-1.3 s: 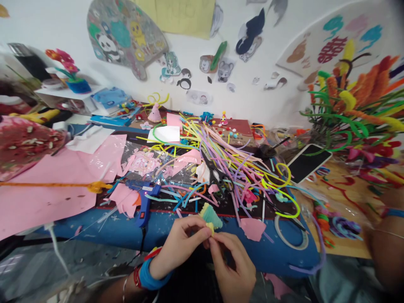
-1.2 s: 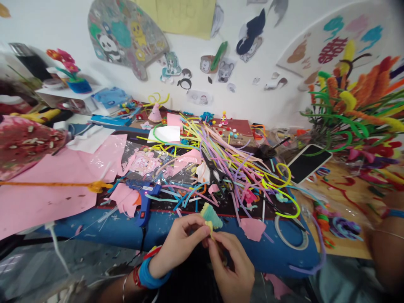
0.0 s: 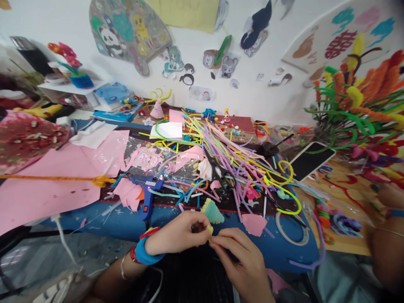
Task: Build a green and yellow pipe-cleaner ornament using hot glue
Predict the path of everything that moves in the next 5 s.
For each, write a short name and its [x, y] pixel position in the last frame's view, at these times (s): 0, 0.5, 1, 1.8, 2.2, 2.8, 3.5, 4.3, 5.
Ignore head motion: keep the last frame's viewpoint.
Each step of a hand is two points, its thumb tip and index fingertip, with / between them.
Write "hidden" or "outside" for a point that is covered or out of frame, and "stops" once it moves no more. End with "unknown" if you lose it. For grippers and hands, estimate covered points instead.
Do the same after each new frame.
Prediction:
yellow folded pipe cleaner: [210, 232] [209, 249] [208, 251] [210, 236] [211, 226] [213, 221] [210, 229] [207, 245] [211, 244]
left hand: [211, 234]/[208, 239] [203, 256]/[204, 260] [214, 252]/[209, 254] [216, 237]/[210, 241] [215, 223]/[209, 229] [218, 221]/[214, 228] [216, 234]/[209, 238] [211, 255]/[207, 254] [215, 248]/[213, 252]
right hand: [215, 242]/[210, 244] [208, 250]/[210, 252] [213, 248]/[207, 249] [219, 235]/[217, 238] [218, 235]/[212, 229] [220, 234]/[214, 231] [224, 238]/[216, 237] [214, 248]/[211, 251] [220, 245]/[217, 244]

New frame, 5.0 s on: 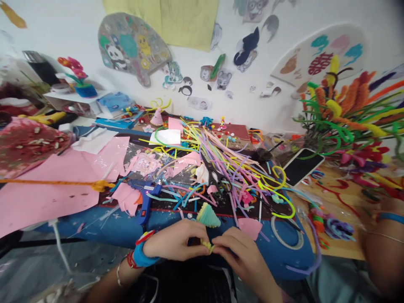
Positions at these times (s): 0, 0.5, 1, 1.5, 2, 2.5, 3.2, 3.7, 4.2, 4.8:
yellow folded pipe cleaner: [208, 247] [217, 243] [215, 244] [218, 237] [215, 239] [212, 234] [210, 225] [208, 224] [207, 234] [211, 234]
left hand: [211, 251]/[210, 255] [207, 241]/[214, 240] [211, 240]/[211, 243] [217, 243]/[215, 238] [215, 237]/[213, 242] [214, 237]/[213, 241] [214, 226]/[211, 237] [215, 227]/[208, 239] [211, 236]/[208, 243] [210, 245]/[216, 234]
right hand: [215, 247]/[213, 246] [225, 249]/[221, 252] [220, 245]/[216, 249] [222, 238]/[221, 234] [217, 239]/[213, 244] [213, 236]/[211, 237] [215, 239]/[210, 237] [218, 236]/[209, 237] [216, 240]/[209, 231] [216, 239]/[211, 232]

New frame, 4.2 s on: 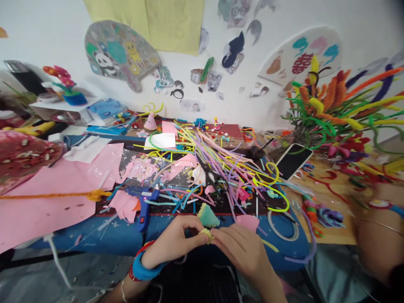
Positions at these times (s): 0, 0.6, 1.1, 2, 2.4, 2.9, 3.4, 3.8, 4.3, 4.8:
yellow folded pipe cleaner: [207, 235] [211, 234] [212, 233] [205, 236] [202, 238] [203, 243] [205, 257] [204, 273] [203, 273] [231, 235]
left hand: [211, 236]/[208, 244] [210, 245]/[215, 234] [206, 238]/[212, 239] [210, 238]/[207, 245] [209, 242]/[203, 250] [210, 252]/[207, 253] [210, 245]/[210, 252] [210, 264]/[210, 262] [212, 259]/[211, 265] [212, 226]/[222, 213]
right hand: [216, 239]/[208, 232] [216, 239]/[210, 232] [217, 239]/[212, 234] [213, 247]/[211, 249] [218, 250]/[209, 253] [216, 255]/[207, 253] [208, 252]/[208, 261] [206, 266]/[205, 273] [207, 267]/[207, 273] [234, 234]/[236, 235]

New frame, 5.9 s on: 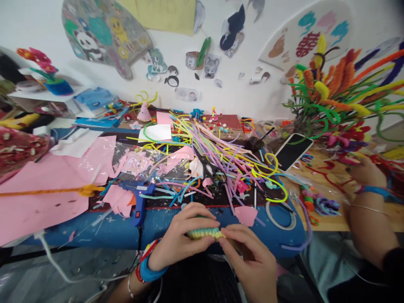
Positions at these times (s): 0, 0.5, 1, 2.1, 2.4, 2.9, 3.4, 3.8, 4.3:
yellow folded pipe cleaner: [213, 235] [214, 258] [210, 261] [223, 231] [216, 231] [213, 261] [205, 270] [201, 283] [200, 302]
green and yellow pipe-cleaner wedge: [205, 231] [210, 236] [207, 238] [200, 207] stops
left hand: [215, 237]/[223, 228] [211, 259]/[216, 245] [202, 259]/[211, 259] [218, 236]/[221, 220] [213, 228]/[210, 231] [208, 260]/[209, 252] [216, 274]/[212, 281] [211, 293]/[202, 299] outside
right hand: [221, 241]/[219, 237] [213, 260]/[216, 256] [210, 261]/[215, 263] [226, 228]/[226, 233] [221, 239]/[219, 235] [227, 265]/[223, 267] [219, 286]/[214, 292] [216, 302]/outside outside

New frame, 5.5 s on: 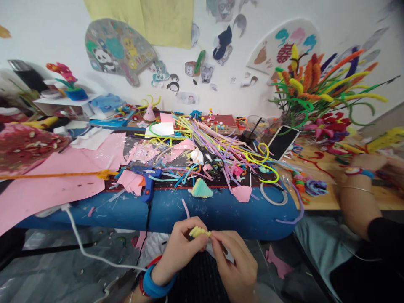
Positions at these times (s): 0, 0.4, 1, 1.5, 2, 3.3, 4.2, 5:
yellow folded pipe cleaner: [199, 232] [200, 228] [198, 224] [198, 221] [198, 218] [196, 231] [197, 222] [194, 223]
left hand: [211, 236]/[206, 240] [209, 229]/[207, 236] [204, 222]/[202, 231] [205, 219]/[204, 229] [204, 216]/[202, 226] [203, 237]/[201, 242] [205, 221]/[206, 230] [204, 223]/[200, 233]
right hand: [217, 238]/[211, 238] [215, 240]/[207, 228] [209, 235]/[203, 235] [210, 231]/[206, 231] [208, 230]/[203, 228] [209, 233]/[207, 238] [208, 236]/[201, 225] [211, 234]/[203, 234]

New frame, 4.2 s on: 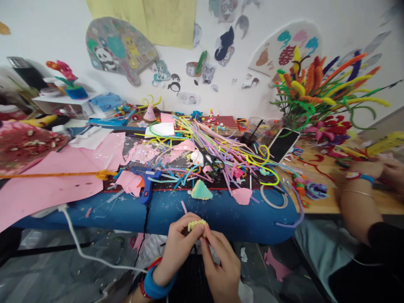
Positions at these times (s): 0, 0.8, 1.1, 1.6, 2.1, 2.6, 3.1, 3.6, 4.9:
yellow folded pipe cleaner: [196, 225] [194, 226] [194, 233] [197, 234] [194, 211] [185, 178] [177, 168] [178, 125] [187, 126]
left hand: [204, 224]/[205, 233] [204, 226]/[199, 236] [205, 238]/[199, 246] [208, 240]/[204, 246] [206, 210]/[202, 218] [189, 184]/[187, 195] [184, 173]/[184, 183] [190, 128]/[192, 136] [197, 130]/[196, 142]
right hand: [207, 239]/[201, 229] [210, 238]/[202, 238] [212, 239]/[205, 241] [213, 238]/[206, 237] [245, 193]/[240, 188] [214, 174]/[209, 171] [210, 162]/[212, 167] [207, 164]/[207, 165] [205, 171]/[199, 165]

